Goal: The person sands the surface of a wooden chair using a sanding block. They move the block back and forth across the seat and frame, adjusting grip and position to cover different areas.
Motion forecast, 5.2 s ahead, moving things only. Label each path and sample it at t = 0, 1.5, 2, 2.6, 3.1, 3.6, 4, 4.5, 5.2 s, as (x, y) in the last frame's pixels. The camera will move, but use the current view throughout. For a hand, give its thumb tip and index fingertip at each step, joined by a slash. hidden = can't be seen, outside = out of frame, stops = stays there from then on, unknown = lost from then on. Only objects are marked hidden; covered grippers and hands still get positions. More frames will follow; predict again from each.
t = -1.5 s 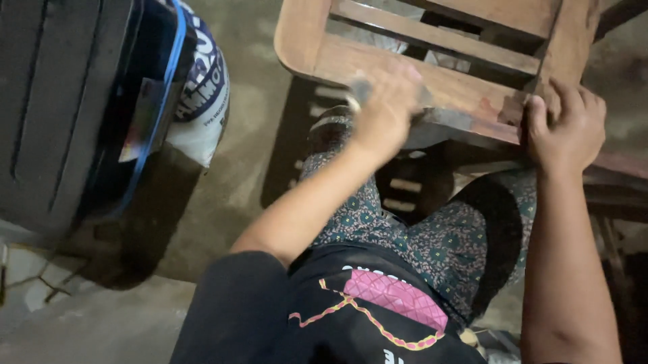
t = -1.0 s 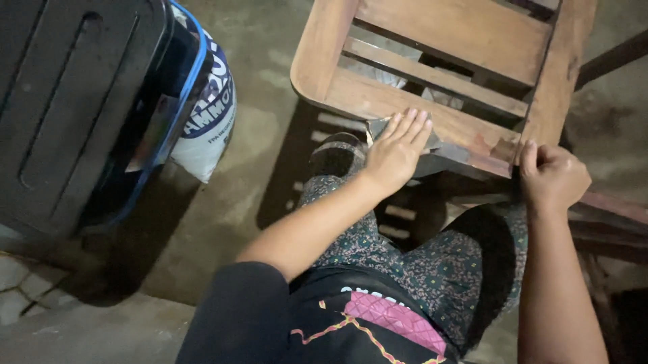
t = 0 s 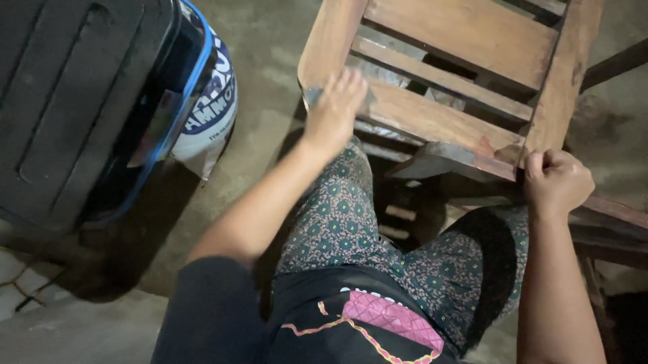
folded gray sandpaper: (337, 99) (307, 86) (313, 70) (320, 51) (327, 40) (315, 39) (298, 75) (325, 88) (406, 108)
left hand: (346, 99)/(367, 75) (314, 86)/(330, 60) unknown
right hand: (542, 155)/(550, 180) (542, 159)/(549, 183) (544, 159)/(552, 183) (543, 160)/(550, 185) (518, 140)/(525, 152) (415, 152)/(445, 99) (414, 162)/(443, 98) (466, 181)/(510, 105) (469, 179)/(494, 119)

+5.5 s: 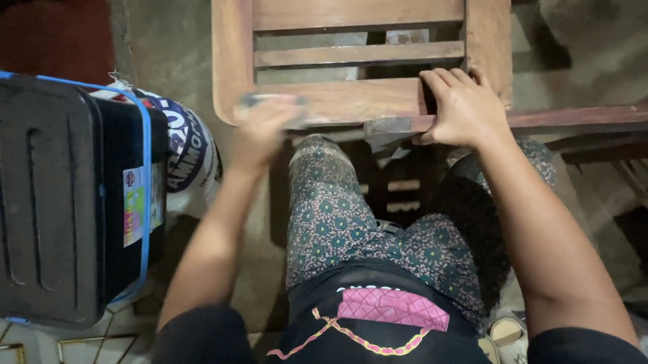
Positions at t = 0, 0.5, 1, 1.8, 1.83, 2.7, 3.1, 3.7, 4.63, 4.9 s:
folded gray sandpaper: (273, 109) (306, 108) (374, 128) (419, 121) (436, 121) (382, 126) (443, 118) (430, 118) (424, 109) (355, 124)
left hand: (281, 124)/(307, 109) (323, 119)/(341, 110) (376, 134)/(402, 131) (417, 130)/(453, 126) (439, 133)/(471, 126) (394, 139)/(416, 135) (445, 135)/(476, 126) (440, 136)/(466, 132) (428, 126)/(455, 114) (371, 141)/(386, 133)
right hand: (413, 144)/(423, 73) (416, 144)/(424, 72) (458, 114)/(468, 61) (506, 84)/(515, 91) (505, 82)/(516, 90) (522, 91)/(519, 72) (527, 94)/(523, 67) (532, 94)/(523, 60) (526, 93)/(518, 61) (520, 92)/(511, 64)

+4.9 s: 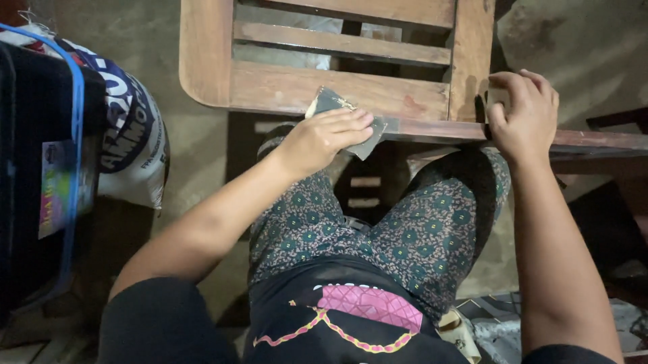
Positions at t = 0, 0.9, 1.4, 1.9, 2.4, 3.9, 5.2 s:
folded gray sandpaper: (346, 121) (370, 120) (370, 120) (417, 125) (474, 124) (398, 125) (360, 134)
left hand: (360, 140)/(378, 134) (377, 133)/(402, 127) (378, 133)/(404, 129) (422, 141)/(446, 136) (476, 143)/(501, 139) (412, 146)/(431, 140) (360, 136)/(380, 139)
right hand: (501, 108)/(495, 81) (445, 102)/(444, 70) (460, 115)/(460, 92) (490, 154)/(531, 103) (496, 145)/(533, 135) (488, 144)/(531, 134) (470, 161)/(512, 89)

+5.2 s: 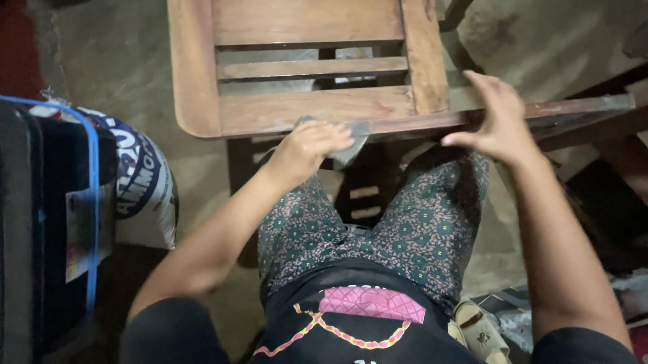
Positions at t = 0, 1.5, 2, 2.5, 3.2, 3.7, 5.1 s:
folded gray sandpaper: (334, 139) (501, 117) (556, 112) (561, 113) (509, 116) (508, 114) (496, 117)
left hand: (335, 141)/(353, 139) (385, 98)/(376, 71) (391, 98)/(382, 70) (385, 95)/(380, 70) (387, 95)/(377, 72) (381, 98)/(376, 74) (373, 109)/(377, 80)
right hand: (439, 147)/(460, 78) (487, 125)/(474, 100) (533, 128)/(526, 105) (541, 123)/(539, 104) (501, 127)/(491, 105) (508, 130)/(501, 101) (498, 126)/(493, 110)

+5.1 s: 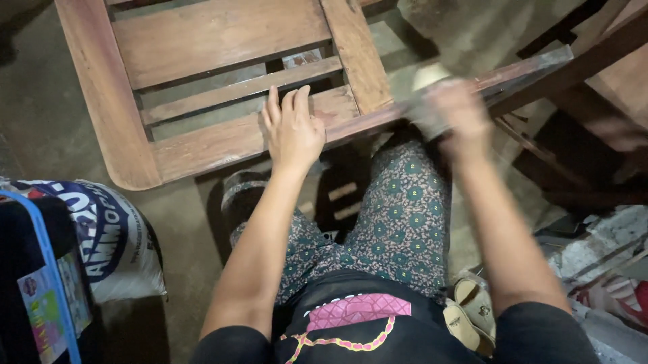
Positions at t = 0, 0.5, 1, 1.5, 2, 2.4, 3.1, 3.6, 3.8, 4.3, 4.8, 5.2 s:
folded gray sandpaper: (435, 101) (384, 121) (384, 120) (398, 111) (365, 126) (505, 66) (404, 114) (400, 115) (512, 67) (504, 70) (506, 67) (413, 113)
left hand: (311, 120)/(307, 89) (311, 125)/(305, 91) (312, 124)/(306, 94) (313, 123)/(307, 93) (318, 120)/(313, 95) (390, 132)/(381, 94) (376, 122)/(379, 96) (376, 121)/(378, 101) (392, 130)/(380, 98) (391, 132)/(377, 102) (390, 133)/(375, 108) (384, 129)/(373, 106)
right hand: (440, 109)/(431, 95) (403, 117)/(385, 103) (413, 122)/(388, 110) (427, 121)/(397, 103) (394, 140)/(366, 119) (499, 89)/(483, 66) (433, 127)/(405, 105) (429, 128)/(402, 108) (506, 89)/(493, 64) (510, 83)/(489, 62) (512, 87)/(489, 67) (440, 125)/(414, 105)

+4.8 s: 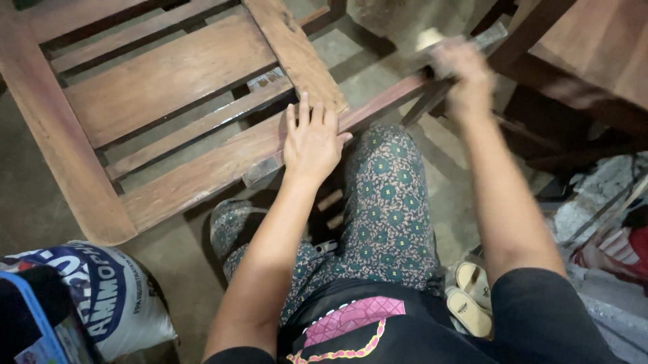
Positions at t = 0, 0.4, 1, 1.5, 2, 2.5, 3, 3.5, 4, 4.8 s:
folded gray sandpaper: (446, 56) (367, 116) (389, 100) (387, 93) (370, 107) (355, 112) (343, 120) (331, 127) (359, 107) (415, 72)
left hand: (350, 139)/(330, 119) (344, 137)/(328, 117) (346, 138)/(329, 114) (347, 140)/(328, 114) (342, 137)/(328, 115) (340, 141)/(326, 123) (322, 156)/(305, 114) (320, 156)/(304, 114) (322, 157)/(301, 112) (332, 144)/(308, 111)
right hand: (456, 73)/(429, 59) (396, 122)/(365, 109) (407, 110)/(384, 95) (412, 106)/(377, 91) (405, 121)/(374, 95) (378, 122)/(350, 109) (369, 127)/(341, 110) (360, 131)/(331, 119) (386, 110)/(363, 99) (414, 76)/(403, 65)

